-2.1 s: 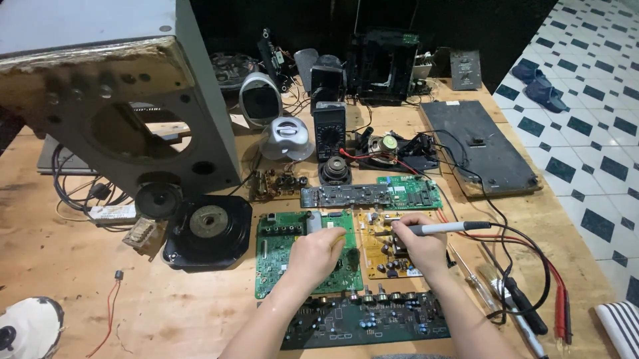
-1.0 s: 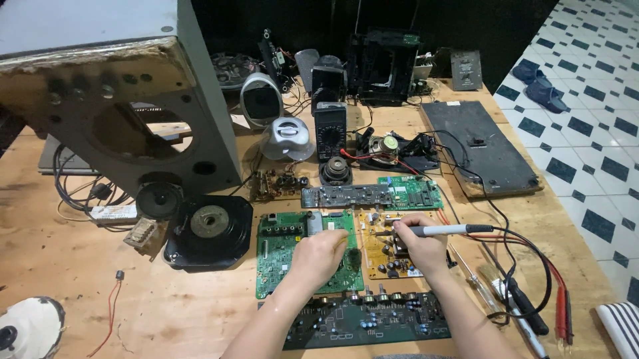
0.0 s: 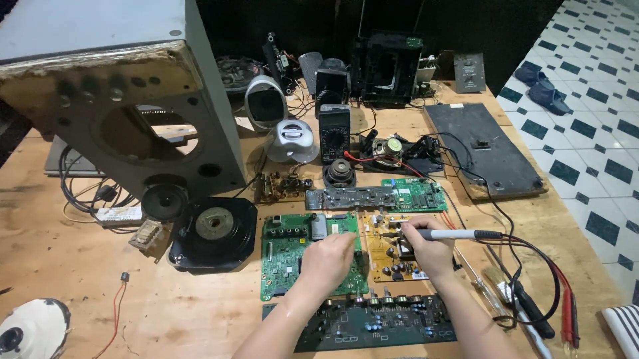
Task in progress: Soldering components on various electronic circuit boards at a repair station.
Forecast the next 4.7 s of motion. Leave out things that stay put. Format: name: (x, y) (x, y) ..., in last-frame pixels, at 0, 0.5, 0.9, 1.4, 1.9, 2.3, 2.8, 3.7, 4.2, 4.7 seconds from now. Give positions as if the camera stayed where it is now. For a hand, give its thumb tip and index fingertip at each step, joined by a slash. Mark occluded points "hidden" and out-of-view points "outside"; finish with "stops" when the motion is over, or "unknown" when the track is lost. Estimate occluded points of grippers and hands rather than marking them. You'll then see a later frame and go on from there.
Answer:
grey-handled soldering iron: (440, 234) (432, 238) (429, 240) (426, 242) (437, 241) stops
left hand: (350, 243)/(355, 238) (347, 239)/(350, 233) (347, 239)/(350, 233) (347, 238)/(350, 232) (351, 238)/(355, 233) (355, 239)/(359, 233) (355, 235)/(360, 222) (354, 234)/(357, 230) (342, 241)/(348, 242) (340, 242)/(342, 248)
right hand: (403, 223)/(407, 228) (395, 225)/(398, 227) (394, 226)/(396, 229) (390, 228)/(393, 230) (406, 221)/(406, 230) (404, 222)/(404, 230) (404, 225)/(404, 228) (405, 226)/(403, 231) stops

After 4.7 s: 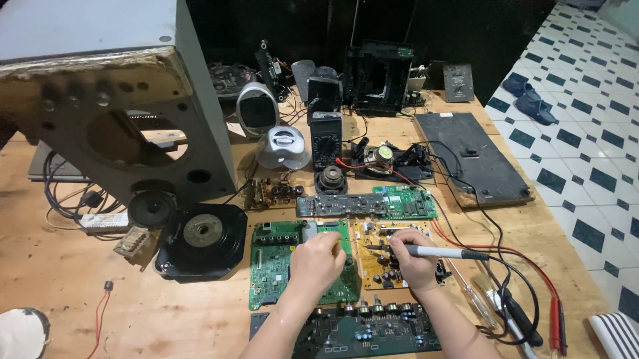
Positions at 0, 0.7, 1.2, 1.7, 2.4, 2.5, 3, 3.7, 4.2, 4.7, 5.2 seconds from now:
grey-handled soldering iron: (425, 251) (438, 245) (438, 246) (438, 244) (443, 247) (439, 245) (430, 243) (441, 238) (441, 237) (428, 248) (426, 249)
left hand: (331, 249)/(333, 256) (341, 253)/(348, 247) (342, 253)/(345, 257) (340, 250)/(346, 250) (339, 251)/(343, 250) (339, 250)/(343, 248) (338, 251)/(341, 251) (348, 252)/(353, 248) (348, 251)/(350, 254) (338, 253)/(338, 256) (338, 252)/(337, 258)
right hand: (392, 237)/(392, 242) (410, 231)/(406, 244) (411, 233)/(406, 243) (410, 231)/(406, 241) (416, 232)/(410, 243) (413, 233)/(406, 242) (400, 233)/(395, 242) (415, 226)/(410, 239) (415, 225)/(409, 239) (398, 238)/(395, 247) (394, 238)/(394, 248)

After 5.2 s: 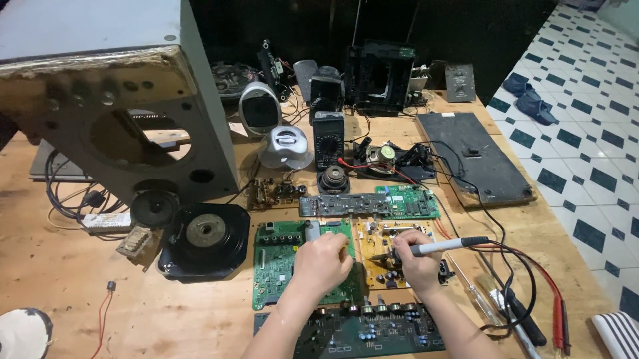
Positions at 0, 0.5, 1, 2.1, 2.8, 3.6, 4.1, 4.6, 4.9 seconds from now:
grey-handled soldering iron: (428, 248) (410, 271) (415, 267) (417, 267) (416, 266) (414, 271) (417, 263) (424, 251) (434, 240)
left hand: (341, 252)/(339, 258) (354, 252)/(350, 262) (354, 255)/(352, 262) (355, 257)/(354, 264) (354, 257)/(351, 265) (344, 256)/(341, 264) (356, 260)/(355, 267) stops
right hand: (396, 237)/(396, 248) (379, 254)/(384, 265) (383, 252)/(388, 265) (385, 253)/(389, 266) (384, 254)/(388, 266) (382, 258)/(385, 268) (386, 250)/(394, 264) (392, 247)/(399, 261) (401, 240)/(409, 256)

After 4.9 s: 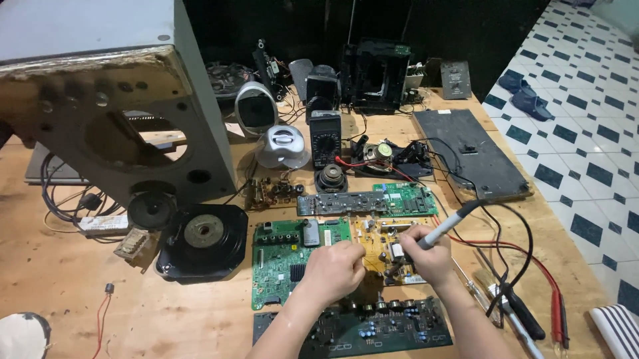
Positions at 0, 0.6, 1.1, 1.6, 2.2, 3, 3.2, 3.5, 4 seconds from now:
grey-handled soldering iron: (431, 237) (412, 254) (425, 242) (428, 242) (466, 223) (431, 235) (431, 235) stops
left hand: (353, 262)/(353, 266) (355, 262)/(354, 265) (355, 258)/(356, 265) (355, 255)/(359, 257) (348, 237)/(353, 232) (355, 237)/(361, 233) stops
right hand: (399, 237)/(407, 253) (384, 252)/(396, 268) (396, 239)/(405, 255) (399, 236)/(405, 253) (434, 211)/(428, 219) (393, 231)/(398, 232) (393, 230)/(396, 232) stops

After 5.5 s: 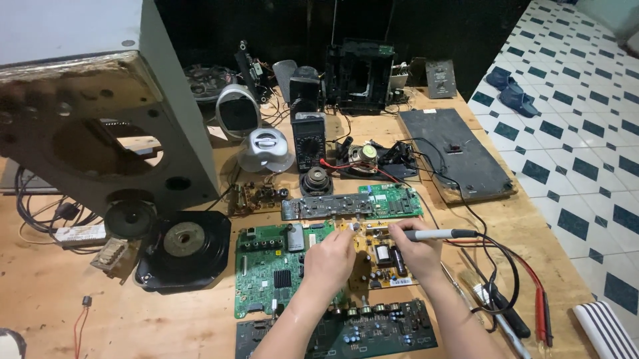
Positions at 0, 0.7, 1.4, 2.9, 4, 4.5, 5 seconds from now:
grey-handled soldering iron: (423, 234) (426, 233) (426, 233) (433, 233) (472, 244) (489, 233) (480, 228)
yellow solder wire spool: hidden hidden hidden hidden (378, 266) (376, 262) (361, 253)
left hand: (349, 242)/(354, 238) (357, 244)/(362, 238) (359, 244)/(364, 239) (360, 239)/(363, 233) (385, 256)/(393, 247) (379, 253)/(385, 242) (363, 244)/(371, 239)
right hand: (388, 225)/(391, 229) (392, 225)/(394, 229) (393, 226)/(394, 230) (402, 222)/(401, 229) (415, 257)/(415, 251) (442, 237)/(447, 245) (428, 231)/(431, 237)

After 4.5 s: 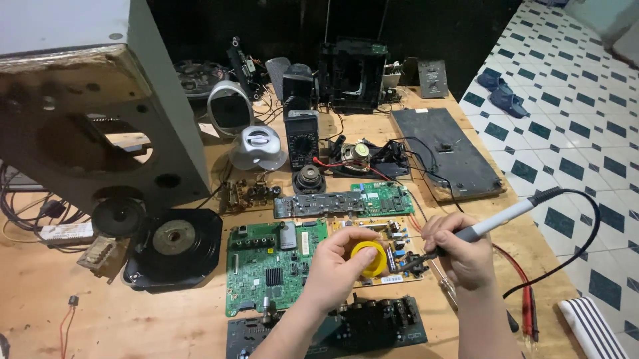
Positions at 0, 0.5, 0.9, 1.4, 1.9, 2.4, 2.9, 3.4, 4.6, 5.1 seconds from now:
grey-handled soldering iron: (479, 229) (471, 225) (446, 216) (439, 216) (444, 217) (439, 217) (444, 218) (451, 217) (418, 232) (425, 228)
yellow solder wire spool: (368, 258) (354, 249) (340, 240) (344, 239) (345, 241) (345, 241) (345, 240) hidden hidden hidden
left hand: (372, 250)/(378, 239) (356, 240)/(364, 235) (334, 235)/(341, 229) (337, 238)/(346, 235) (339, 239)/(346, 236) (338, 238)/(346, 235) (339, 237)/(344, 232) (346, 234)/(351, 229) (363, 227)/(367, 226) (369, 234)/(374, 240)
right hand: (434, 233)/(439, 241) (420, 228)/(423, 234) (420, 203)/(411, 217) (416, 204)/(408, 219) (420, 203)/(413, 218) (416, 204)/(409, 219) (421, 204)/(412, 219) (423, 202)/(417, 218) (389, 222)/(394, 233) (400, 219)/(403, 232)

